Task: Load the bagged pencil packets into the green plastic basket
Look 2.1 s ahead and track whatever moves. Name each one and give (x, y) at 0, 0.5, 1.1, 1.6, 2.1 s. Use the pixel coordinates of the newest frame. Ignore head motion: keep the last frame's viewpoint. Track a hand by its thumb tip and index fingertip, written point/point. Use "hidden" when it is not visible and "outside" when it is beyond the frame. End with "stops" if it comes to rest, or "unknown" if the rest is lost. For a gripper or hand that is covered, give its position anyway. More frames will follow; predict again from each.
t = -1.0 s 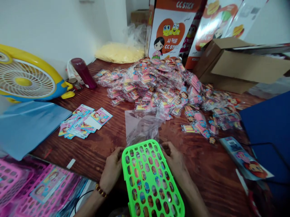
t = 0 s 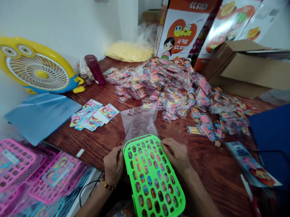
green lidded basket filled with packets: (153, 178) (152, 179) (152, 180) (151, 192) (152, 202)
clear plastic bag: (140, 124) (142, 124) (145, 128) (150, 137) (152, 145)
left hand: (121, 150)/(124, 149) (127, 158)/(127, 149) (134, 154)/(136, 150) (138, 167)/(139, 166) (130, 179)/(130, 164)
right hand: (162, 146)/(159, 146) (168, 155)/(168, 159) (172, 159)/(161, 157) (177, 178)/(164, 170) (180, 201)/(176, 184)

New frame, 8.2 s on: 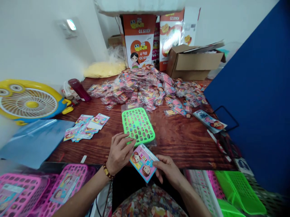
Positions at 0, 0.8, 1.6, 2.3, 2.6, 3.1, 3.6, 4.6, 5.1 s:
green lidded basket filled with packets: (138, 126) (138, 126) (138, 126) (149, 138) (157, 147) outside outside outside outside
clear plastic bag: (138, 126) (138, 127) (138, 129) (150, 140) (158, 147) outside outside outside outside
pink cartoon label card: (145, 162) (142, 132) (137, 124) (150, 138) (159, 147) outside outside outside outside
left hand: (132, 146)/(138, 142) (130, 146)/(137, 140) (120, 129)/(117, 123) unknown
right hand: (153, 162)/(155, 168) (147, 162)/(143, 153) (159, 149)/(158, 141) unknown

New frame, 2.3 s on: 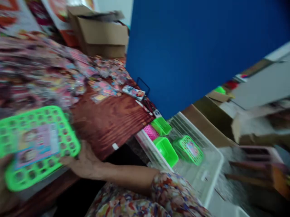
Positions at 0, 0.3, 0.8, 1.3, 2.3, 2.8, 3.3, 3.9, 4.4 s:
green lidded basket filled with packets: (66, 145) (79, 150) (177, 154) (208, 149) stops
clear plastic bag: (66, 147) (79, 150) (174, 153) (207, 149) stops
pink cartoon label card: (62, 146) (77, 150) (182, 154) (209, 148) (207, 150) stops
empty green plastic basket: (161, 127) (161, 127) (161, 127) (161, 127) (161, 127) hidden hidden (175, 135) (179, 148)
stack of nested green baskets: (161, 125) (161, 125) (161, 125) (161, 125) (161, 125) hidden hidden (176, 133) (181, 146)

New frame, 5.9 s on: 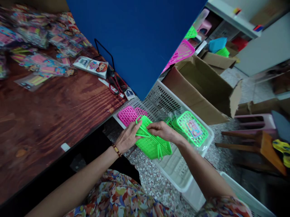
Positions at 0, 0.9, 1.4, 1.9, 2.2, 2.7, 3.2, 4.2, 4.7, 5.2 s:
empty green plastic basket: (151, 141) (156, 146) (165, 149) (155, 142) (157, 135) (146, 134) (144, 138) (130, 130) (130, 135) (117, 126)
stack of nested green baskets: (153, 138) (158, 144) (167, 146) (160, 140) (166, 140) (158, 139) (152, 138) (150, 132) (151, 137) (151, 136)
left hand: (142, 135)/(140, 120) (147, 142)/(148, 130) (149, 150)/(153, 137) (137, 126)/(136, 116) (146, 148)/(134, 121) (142, 138)/(133, 118) unknown
right hand: (149, 131)/(147, 134) (154, 138)/(153, 142) (158, 141)/(156, 146) (169, 155)/(171, 157) (172, 141)/(163, 138) (157, 133)/(159, 130) (148, 145)/(146, 145) (161, 142)/(155, 144) (167, 135)/(146, 139) (158, 128)/(155, 130)

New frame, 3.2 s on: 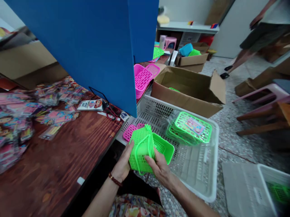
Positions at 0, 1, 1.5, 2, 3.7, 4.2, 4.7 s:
empty green plastic basket: (140, 150) (114, 150) (108, 156) (90, 156) hidden hidden hidden
stack of nested green baskets: (149, 148) (146, 143) (146, 147) (146, 146) hidden outside hidden
right hand: (147, 155)/(147, 156) (154, 149)/(153, 153) (152, 141)/(142, 151) (147, 138)/(148, 140) unknown

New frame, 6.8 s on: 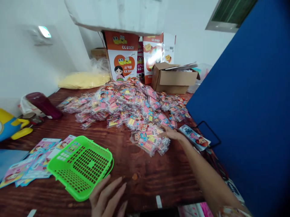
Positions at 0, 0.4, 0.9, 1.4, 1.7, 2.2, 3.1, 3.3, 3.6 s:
bagged pencil packet: hidden hidden (144, 162) (138, 171) (139, 177) (142, 178) (140, 161) (142, 163) (141, 159)
bagged pencil packet: hidden hidden hidden (142, 154) (141, 163) (140, 162) (140, 157) (142, 158) (142, 154)
left hand: (118, 196)/(124, 186) (115, 177)/(118, 169) (134, 168)/(139, 161) (133, 155)/(135, 147) (130, 158)/(131, 160) (128, 163)/(129, 160) (134, 143)/(132, 144) (132, 147)/(130, 147) (133, 150)/(130, 150)
right hand: (158, 135)/(157, 128) (150, 143)/(148, 133) (149, 163)/(148, 154) (148, 169)/(146, 162) (150, 171)/(146, 165) (154, 174)/(148, 166) (148, 165)/(146, 161) (148, 167)/(146, 163) (148, 162)/(147, 157)

